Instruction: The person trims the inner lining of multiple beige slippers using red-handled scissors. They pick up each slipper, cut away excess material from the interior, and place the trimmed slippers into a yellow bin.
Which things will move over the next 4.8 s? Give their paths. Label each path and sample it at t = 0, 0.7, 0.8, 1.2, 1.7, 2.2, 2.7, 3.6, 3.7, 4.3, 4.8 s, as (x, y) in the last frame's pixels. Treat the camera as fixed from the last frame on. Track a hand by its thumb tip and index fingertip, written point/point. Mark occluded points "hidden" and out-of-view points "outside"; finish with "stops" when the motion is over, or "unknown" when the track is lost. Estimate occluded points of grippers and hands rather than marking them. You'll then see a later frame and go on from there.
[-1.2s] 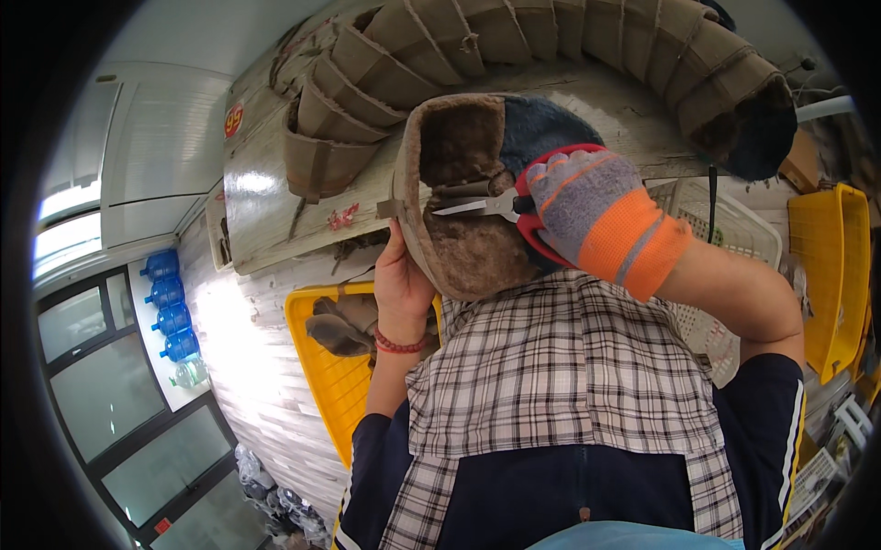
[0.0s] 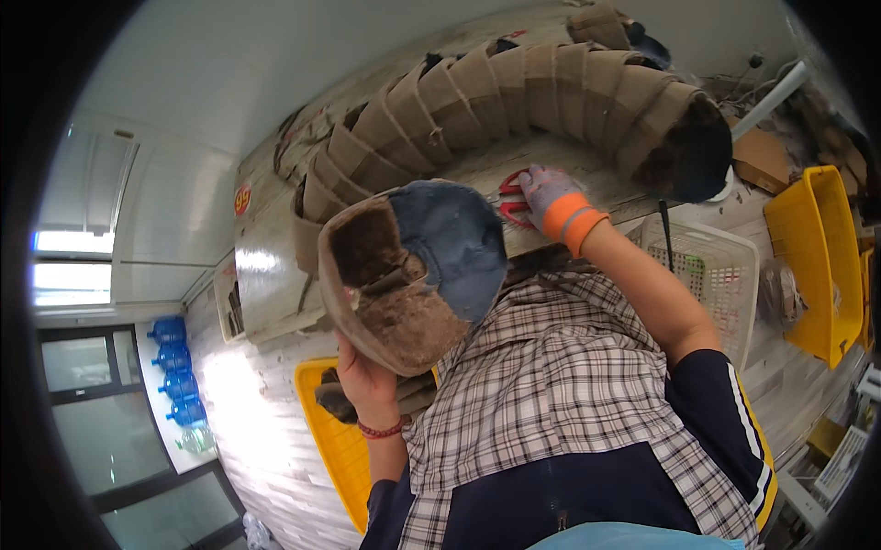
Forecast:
red-handled scissors: (507, 201) (485, 200) stops
beige fur-lined slipper upper: (409, 272) (707, 204) (681, 161) (707, 157) (718, 138) (605, 63) outside outside outside (362, 52) (244, 409)
long nested stack of beige slipper uppers: (502, 94) (502, 94) (488, 97) (494, 101) (466, 103) (405, 86) (361, 67) (339, 73) (330, 80) (223, 284) (288, 507)
left hand: (335, 336)/(350, 305) (479, 60)/(473, 41) (482, 45)/(476, 30) (501, 72)/(502, 54) (279, 285)/(287, 272) (251, 267)/(261, 246) (220, 203)/(229, 191) (216, 160)/(228, 149) (208, 170)/(219, 160) (192, 474)/(190, 446) outside
right hand: (524, 204)/(526, 185) (680, 172)/(684, 176) (665, 145)/(668, 145) (656, 123)/(655, 107) (666, 105)/(670, 81) (609, 65)/(607, 38) outside outside outside (351, 41)/(337, 53) (253, 449)/(263, 442)

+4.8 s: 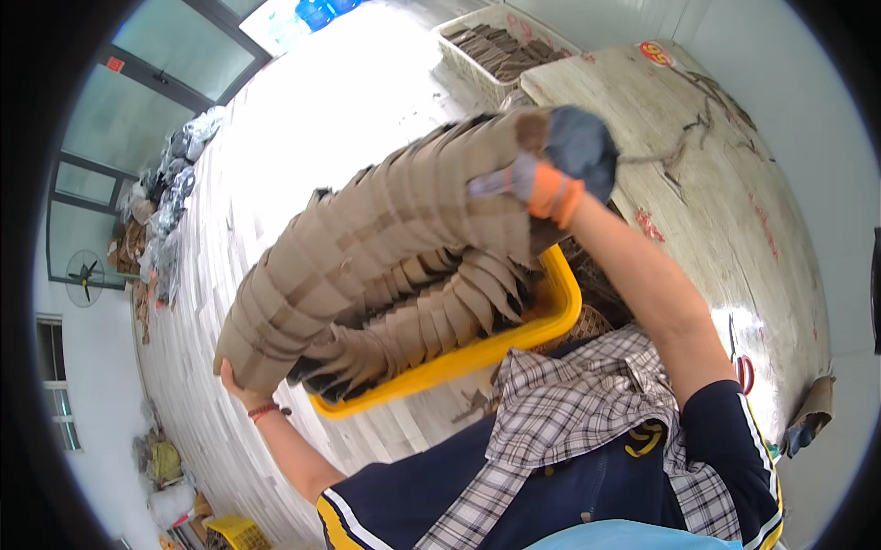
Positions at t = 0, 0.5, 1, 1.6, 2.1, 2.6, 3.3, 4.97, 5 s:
red-handled scissors: (739, 363) (739, 363) (739, 363) (739, 363) (739, 363) (739, 363) (739, 363) (750, 373) (766, 360)
beige fur-lined slipper upper: (544, 172) (484, 219) (522, 211) hidden hidden hidden hidden hidden hidden
long nested stack of beige slipper uppers: (365, 227) (371, 267) (503, 256) (503, 256) (503, 256) (503, 256) (503, 256) hidden hidden
beige slipper upper with logo strap: (811, 412) (811, 412) (811, 412) (817, 405) (789, 401) (742, 390) (739, 407) (796, 460) (797, 464)
left hand: (222, 358)/(238, 333) (284, 314)/(274, 332) (437, 257)/(436, 249) (752, 347)/(758, 350) (778, 393)/(786, 363) (730, 348)/(747, 336) (734, 374)/(740, 373) (732, 370)/(750, 373) (744, 361)/(762, 362)
right hand: (475, 181)/(471, 183) (518, 224)/(532, 195) (731, 379)/(743, 369) (823, 387)/(822, 394) (744, 401)/(759, 387) (734, 419)/(739, 395) (725, 405)/(733, 391) (789, 466)/(797, 463) (789, 467)/(797, 464)

